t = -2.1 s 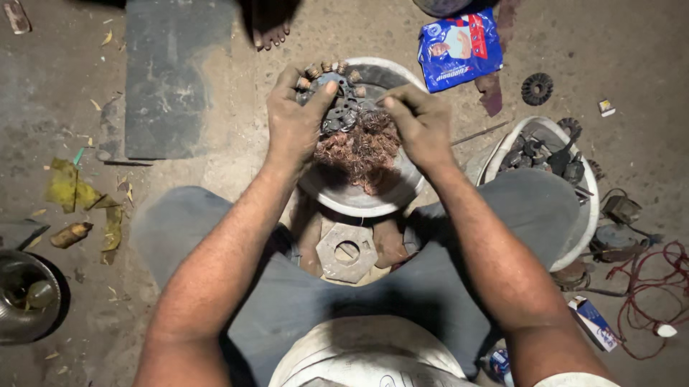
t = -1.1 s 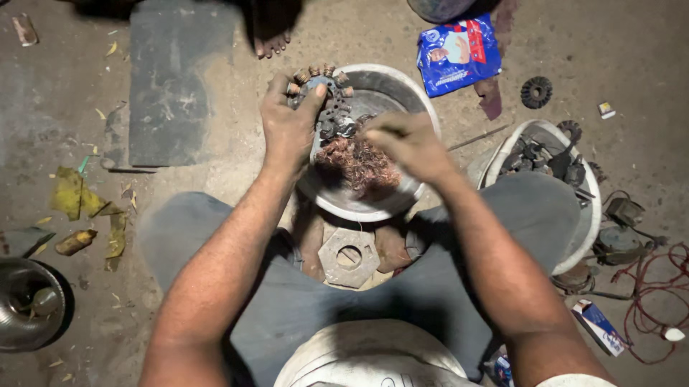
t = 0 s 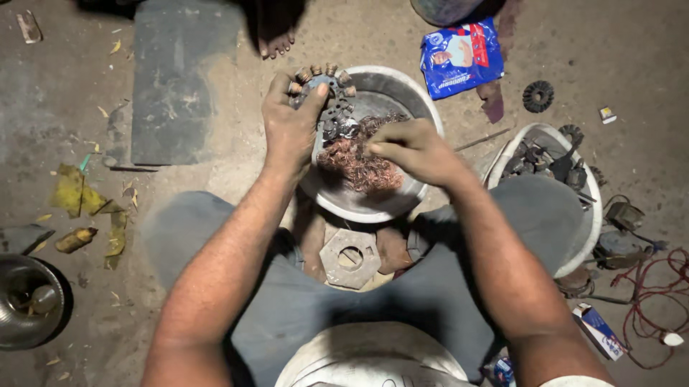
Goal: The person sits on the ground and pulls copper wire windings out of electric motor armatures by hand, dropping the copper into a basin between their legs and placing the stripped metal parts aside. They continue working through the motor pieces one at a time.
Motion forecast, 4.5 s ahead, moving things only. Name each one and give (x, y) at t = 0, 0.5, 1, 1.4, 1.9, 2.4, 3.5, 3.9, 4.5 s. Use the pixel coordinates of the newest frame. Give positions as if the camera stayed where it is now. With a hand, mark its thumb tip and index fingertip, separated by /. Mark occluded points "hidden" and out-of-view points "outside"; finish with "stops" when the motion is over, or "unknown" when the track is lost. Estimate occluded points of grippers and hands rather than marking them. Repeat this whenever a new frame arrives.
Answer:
round toothed motor armature with copper coils: (323, 98) (331, 104) (329, 99) (328, 102) (336, 102) (324, 96) (328, 102) (338, 106) (344, 108)
thin copper wire strand: (365, 144) (369, 119) (386, 111) (377, 136) (382, 112) (395, 120) (368, 128) (387, 113) (369, 128)
left hand: (324, 86)/(315, 74) (335, 91)/(328, 79) (330, 88)/(322, 78) (330, 93)/(322, 84) (337, 93)/(330, 81) (327, 86)/(318, 75) (333, 92)/(327, 82) (343, 97)/(334, 87) (347, 98)/(338, 89)
right hand: (378, 148)/(377, 147) (380, 127)/(382, 100) (397, 108)/(391, 111) (384, 137)/(381, 138) (390, 112)/(387, 114) (405, 115)/(403, 124) (379, 130)/(379, 134) (393, 114)/(393, 119) (371, 144)/(374, 111)

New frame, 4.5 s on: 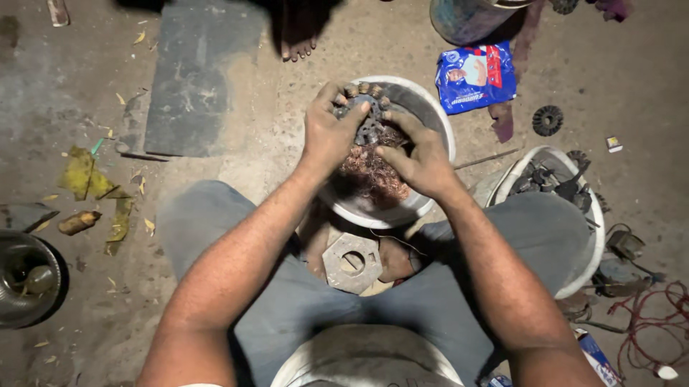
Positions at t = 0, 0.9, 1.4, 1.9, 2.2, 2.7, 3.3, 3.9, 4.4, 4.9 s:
thin copper wire strand: (385, 134) (395, 128) (387, 140) (384, 130) (393, 129) (393, 131) (400, 127) (394, 134) (387, 143) (394, 130)
left hand: (366, 104)/(358, 95) (357, 98)/(351, 87) (354, 93)/(350, 81) (352, 98)/(344, 90) (361, 104)/(354, 90) (358, 102)/(352, 93) (365, 103)/(358, 91) (359, 96)/(352, 88) (363, 104)/(356, 102) (365, 98)/(359, 85)
right hand: (386, 150)/(392, 119) (399, 138)/(397, 118) (396, 144)/(394, 144) (390, 141)/(388, 118) (400, 134)/(396, 131) (399, 130)/(400, 136) (401, 127)/(396, 126) (391, 143)/(394, 119) (391, 143)/(388, 143) (393, 141)/(404, 107)

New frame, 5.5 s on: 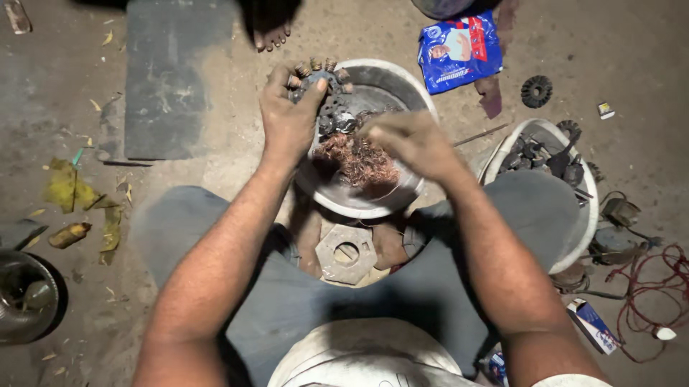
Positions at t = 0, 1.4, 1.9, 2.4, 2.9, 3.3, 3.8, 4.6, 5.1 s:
round toothed motor armature with copper coils: (320, 91) (325, 92) (333, 98) (306, 92) (334, 100) (321, 91) (317, 96) (314, 93) (306, 83)
thin copper wire strand: (363, 129) (365, 137) (363, 124) (353, 129) (366, 120) (383, 107) (381, 121) (351, 129) (388, 110)
left hand: (324, 79)/(315, 67) (327, 82)/(320, 75) (333, 91)/(326, 80) (307, 83)/(299, 77) (336, 96)/(323, 92) (321, 83)/(306, 72) (322, 85)/(314, 76) (316, 82)/(311, 76) (306, 72)/(302, 66)
right hand: (374, 136)/(367, 133) (368, 148)/(363, 142) (373, 127)/(371, 128) (359, 131)/(356, 135) (370, 122)/(371, 128) (382, 109)/(385, 119) (381, 122)/(399, 84) (364, 123)/(365, 122) (386, 118)/(390, 107)

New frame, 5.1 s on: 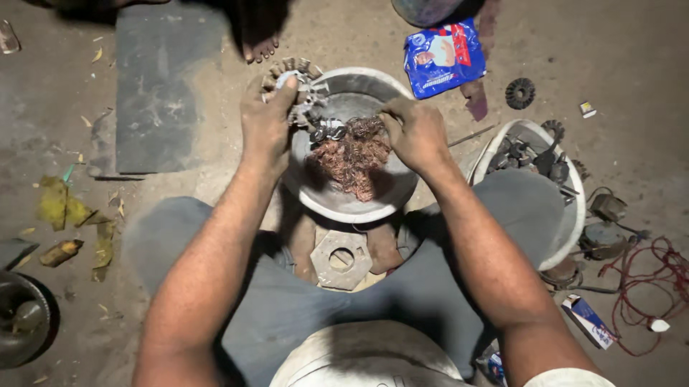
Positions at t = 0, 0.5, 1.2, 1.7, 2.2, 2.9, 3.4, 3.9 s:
round toothed motor armature with copper coils: (295, 91) (313, 97) (314, 104) (308, 99) (313, 102) (304, 97) (313, 105) (313, 103)
thin copper wire strand: (377, 115) (345, 144) (346, 134) (375, 113) (348, 135) (387, 94) (343, 139) (373, 111)
left hand: (294, 81)/(291, 76) (317, 88)/(307, 80) (316, 98)/(309, 94) (310, 89)/(303, 83) (316, 95)/(311, 87) (305, 88)/(296, 77) (315, 99)/(309, 90) (317, 94)/(309, 87)
right hand: (375, 123)/(378, 112) (360, 133)/(354, 132) (351, 135)/(350, 121) (378, 118)/(373, 121) (359, 139)/(358, 129) (388, 105)/(388, 111) (351, 135)/(352, 119) (372, 120)/(370, 122)

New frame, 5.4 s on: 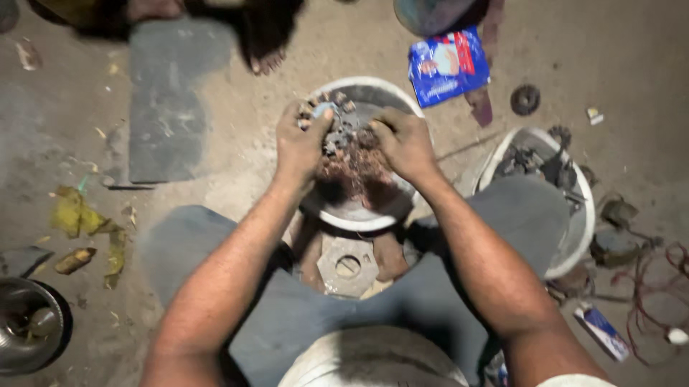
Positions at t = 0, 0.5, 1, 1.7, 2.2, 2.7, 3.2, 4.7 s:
round toothed motor armature with copper coils: (328, 120) (323, 102) (349, 108) (313, 102) (342, 120) (332, 117) (335, 122) (323, 116)
thin copper wire strand: (370, 127) (372, 144) (377, 125) (376, 144) (366, 140) (383, 119) (361, 146) (357, 134)
left hand: (329, 113)/(324, 107) (327, 91)/(316, 87) (349, 97)/(335, 91) (315, 93)/(308, 89) (341, 111)/(337, 102) (333, 106)/(326, 105) (336, 110)/(332, 103) (325, 109)/(319, 104)
right hand: (372, 130)/(376, 130) (381, 138)/(383, 141) (384, 126)/(379, 128) (379, 156)/(374, 141) (364, 142)/(360, 138) (382, 126)/(378, 131) (361, 148)/(360, 133) (360, 137)/(358, 126)

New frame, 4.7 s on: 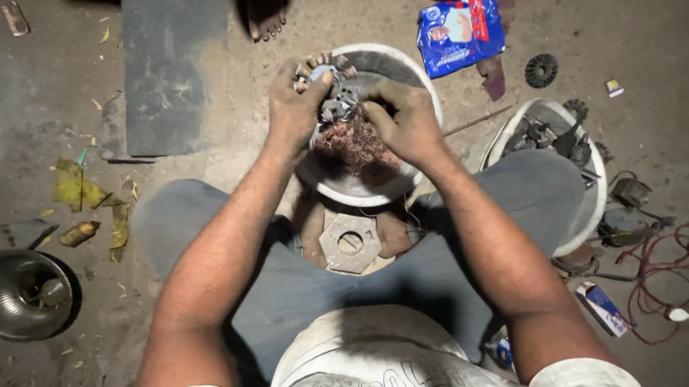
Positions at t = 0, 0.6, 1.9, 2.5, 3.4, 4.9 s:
thin copper wire strand: (362, 105) (387, 102) (366, 105) (383, 100) (369, 110) (383, 104)
left hand: (328, 78)/(321, 72) (316, 68)/(310, 63) (331, 81)/(322, 77) (329, 81)/(322, 73) (328, 82)/(319, 69) (331, 75)/(323, 70)
right hand: (365, 108)/(362, 97) (398, 107)/(392, 101) (371, 106)/(368, 102) (386, 102)/(384, 101) (373, 112)/(372, 113) (382, 118)/(385, 98)

